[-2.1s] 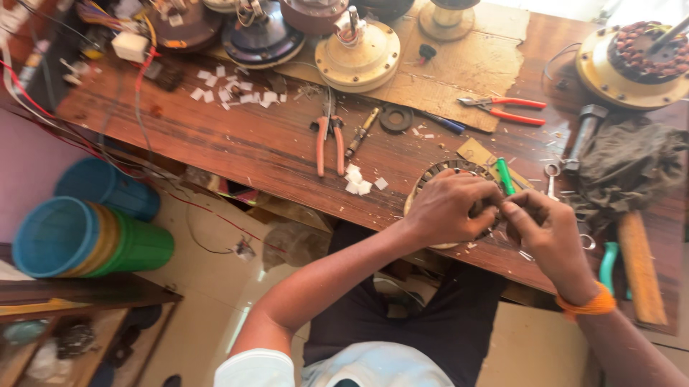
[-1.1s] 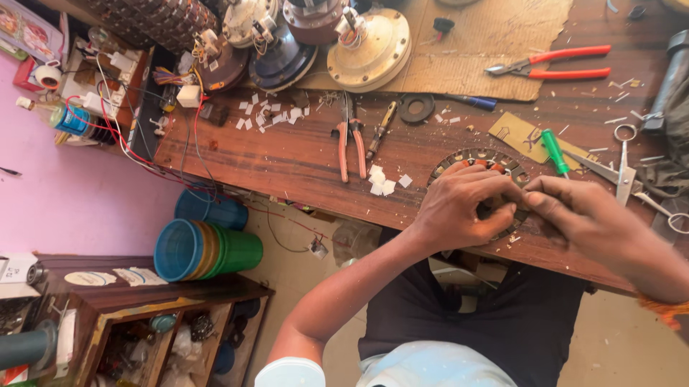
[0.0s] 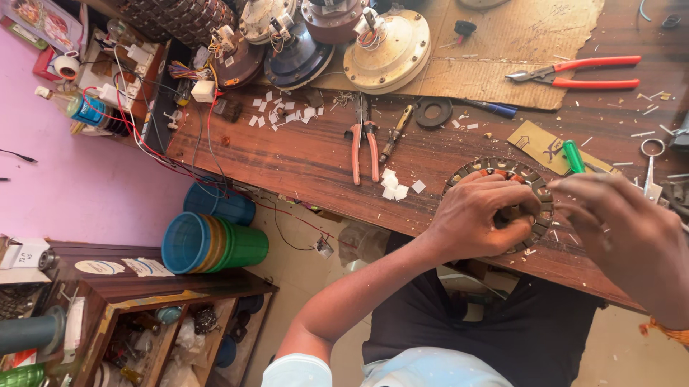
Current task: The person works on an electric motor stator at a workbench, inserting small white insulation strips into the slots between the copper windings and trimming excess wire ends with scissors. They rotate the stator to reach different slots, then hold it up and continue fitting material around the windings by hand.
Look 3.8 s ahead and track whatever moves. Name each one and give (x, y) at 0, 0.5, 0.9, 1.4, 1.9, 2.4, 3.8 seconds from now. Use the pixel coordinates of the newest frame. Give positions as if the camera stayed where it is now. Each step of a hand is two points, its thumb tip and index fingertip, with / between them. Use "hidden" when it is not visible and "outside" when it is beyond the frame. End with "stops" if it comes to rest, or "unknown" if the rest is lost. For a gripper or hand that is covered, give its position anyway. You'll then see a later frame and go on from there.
steel scissors: (650, 188) (650, 188) (650, 188) (650, 188) (650, 188) (650, 188) outside
left hand: (527, 222)/(530, 212) (529, 225)/(532, 215) (532, 221)/(536, 210) (536, 223)/(538, 213) (535, 218)/(540, 208) (531, 217)/(534, 207) (551, 197)/(549, 197)
right hand: (573, 219)/(560, 190) (552, 221)/(553, 214) (571, 236)/(552, 209) (571, 212)/(555, 216) (570, 233)/(556, 208) (556, 222)/(550, 211) outside

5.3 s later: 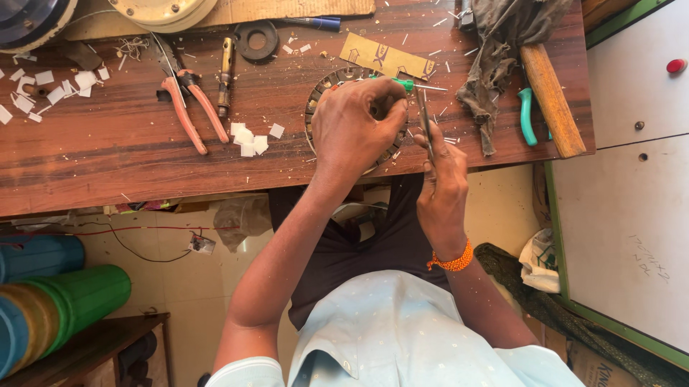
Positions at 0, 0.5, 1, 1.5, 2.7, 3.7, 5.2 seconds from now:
motor stator with copper windings: (356, 115) (356, 115) (359, 122) (359, 122) (351, 93) (360, 91) (454, 123)
steel scissors: (426, 127) (416, 117) (458, 123) (483, 91) (483, 85) (464, 88) (464, 88)
cream plastic spool: hidden hidden (335, 156) (335, 156) (335, 156) (335, 156) (332, 72)
left hand: (402, 102)/(400, 96) (400, 104)/(402, 95) (382, 90)/(386, 77) (283, 58)/(304, 59) (327, 88)/(294, 59) (333, 197)/(332, 188) (337, 124)/(339, 127)
right hand: (433, 161)/(435, 120) (429, 162)/(427, 113) (473, 136)/(474, 123) (512, 78)/(507, 73) (512, 82)/(510, 82) (419, 110)/(415, 99) (466, 153)/(537, 81)

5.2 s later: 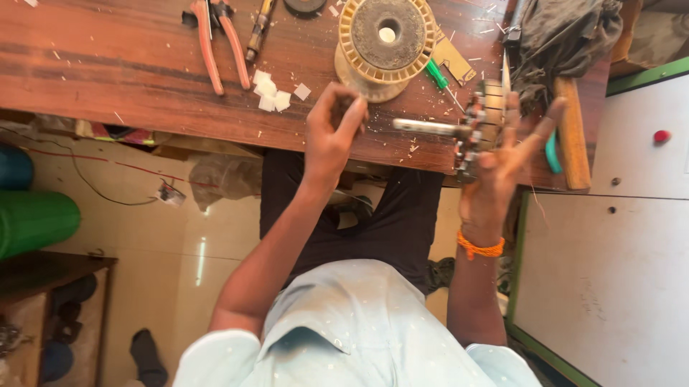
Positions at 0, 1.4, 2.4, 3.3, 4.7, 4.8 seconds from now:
motor stator with copper windings: (479, 131) (438, 97) (427, 107) (422, 109) (445, 95) (445, 96)
left hand: (361, 103)/(361, 107) (424, 165)/(420, 130) (387, 138)/(389, 139) (390, 141)/(380, 132) (429, 143)/(435, 119) (441, 147)/(447, 127)
right hand: (484, 163)/(560, 113) (427, 142)/(434, 137) (443, 146)/(442, 145) (418, 141)/(430, 142) (457, 134)/(456, 133) (456, 137)/(456, 135)

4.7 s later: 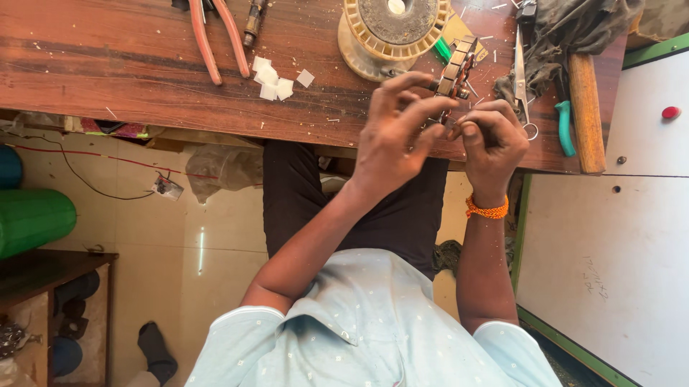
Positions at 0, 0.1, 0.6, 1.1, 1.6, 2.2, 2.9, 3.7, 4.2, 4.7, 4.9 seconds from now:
motor stator with copper windings: (456, 77) (456, 79) (439, 84) (436, 83) (433, 85) (437, 82) (453, 83) (490, 74) (482, 81) (464, 85) (455, 82)
left hand: (439, 129)/(446, 103) (451, 132)/(458, 111) (423, 132)/(432, 128) (417, 127)/(401, 80) (411, 127)/(392, 84) (418, 126)/(398, 68) (424, 100)/(432, 54) (468, 86)/(471, 73) (393, 79)/(383, 75) (415, 112)/(408, 98) (436, 123)/(424, 96)
right hand: (467, 119)/(465, 117) (466, 121)/(465, 120) (438, 127)/(447, 127) (451, 114)/(458, 121) (446, 111)/(456, 115) (444, 106)/(450, 105) (459, 98)/(467, 92) (499, 92)/(508, 90) (484, 96)/(515, 77) (493, 94)/(485, 86) (479, 85)/(476, 79)

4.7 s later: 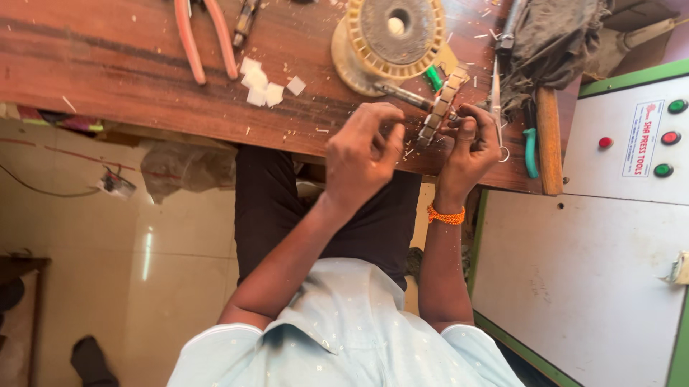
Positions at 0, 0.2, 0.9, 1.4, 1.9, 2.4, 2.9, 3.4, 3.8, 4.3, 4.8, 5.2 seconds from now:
motor stator with copper windings: (444, 105) (438, 102) (439, 93) (424, 99) (422, 97) (408, 107) (408, 108) (409, 109) (411, 111) (414, 111) (421, 112) (430, 108)
left hand: (401, 128)/(396, 114) (420, 140)/(411, 114) (436, 130)/(434, 101) (415, 122)/(402, 129) (407, 125)/(393, 94) (391, 144)/(378, 115) (388, 147)/(376, 120) (391, 148)/(376, 121) (392, 149)/(377, 122) (393, 149)/(379, 124) (395, 125)/(395, 115) (423, 126)/(431, 118)
right hand: (470, 117)/(462, 107) (459, 107)/(455, 100) (432, 119)/(434, 117) (415, 133)/(417, 127) (439, 131)/(430, 130) (428, 129)/(428, 125) (421, 132)/(424, 128) (426, 132)/(427, 128) (425, 132)/(428, 128) (423, 124)/(427, 120) (436, 124)/(435, 123) (435, 123)/(432, 123)

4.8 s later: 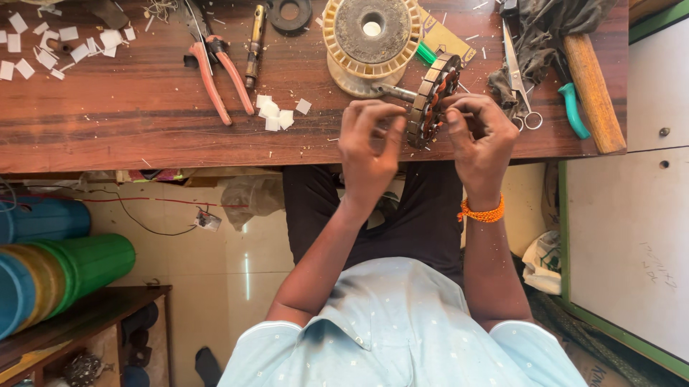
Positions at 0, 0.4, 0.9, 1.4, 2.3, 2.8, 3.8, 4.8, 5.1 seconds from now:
left hand: (405, 118)/(402, 109) (435, 112)/(440, 103) (421, 118)/(416, 102) (406, 128)/(405, 99) (387, 113)/(391, 81) (421, 122)/(416, 89) (430, 128)/(435, 108) (408, 124)/(396, 90) (407, 128)/(395, 94)
right hand: (450, 107)/(451, 106) (450, 106)/(450, 107) (452, 114)/(449, 115) (439, 117)/(442, 117) (429, 109)/(437, 102) (441, 106)/(447, 102) (441, 117)/(443, 113) (442, 126)/(439, 126) (441, 128)/(440, 125)

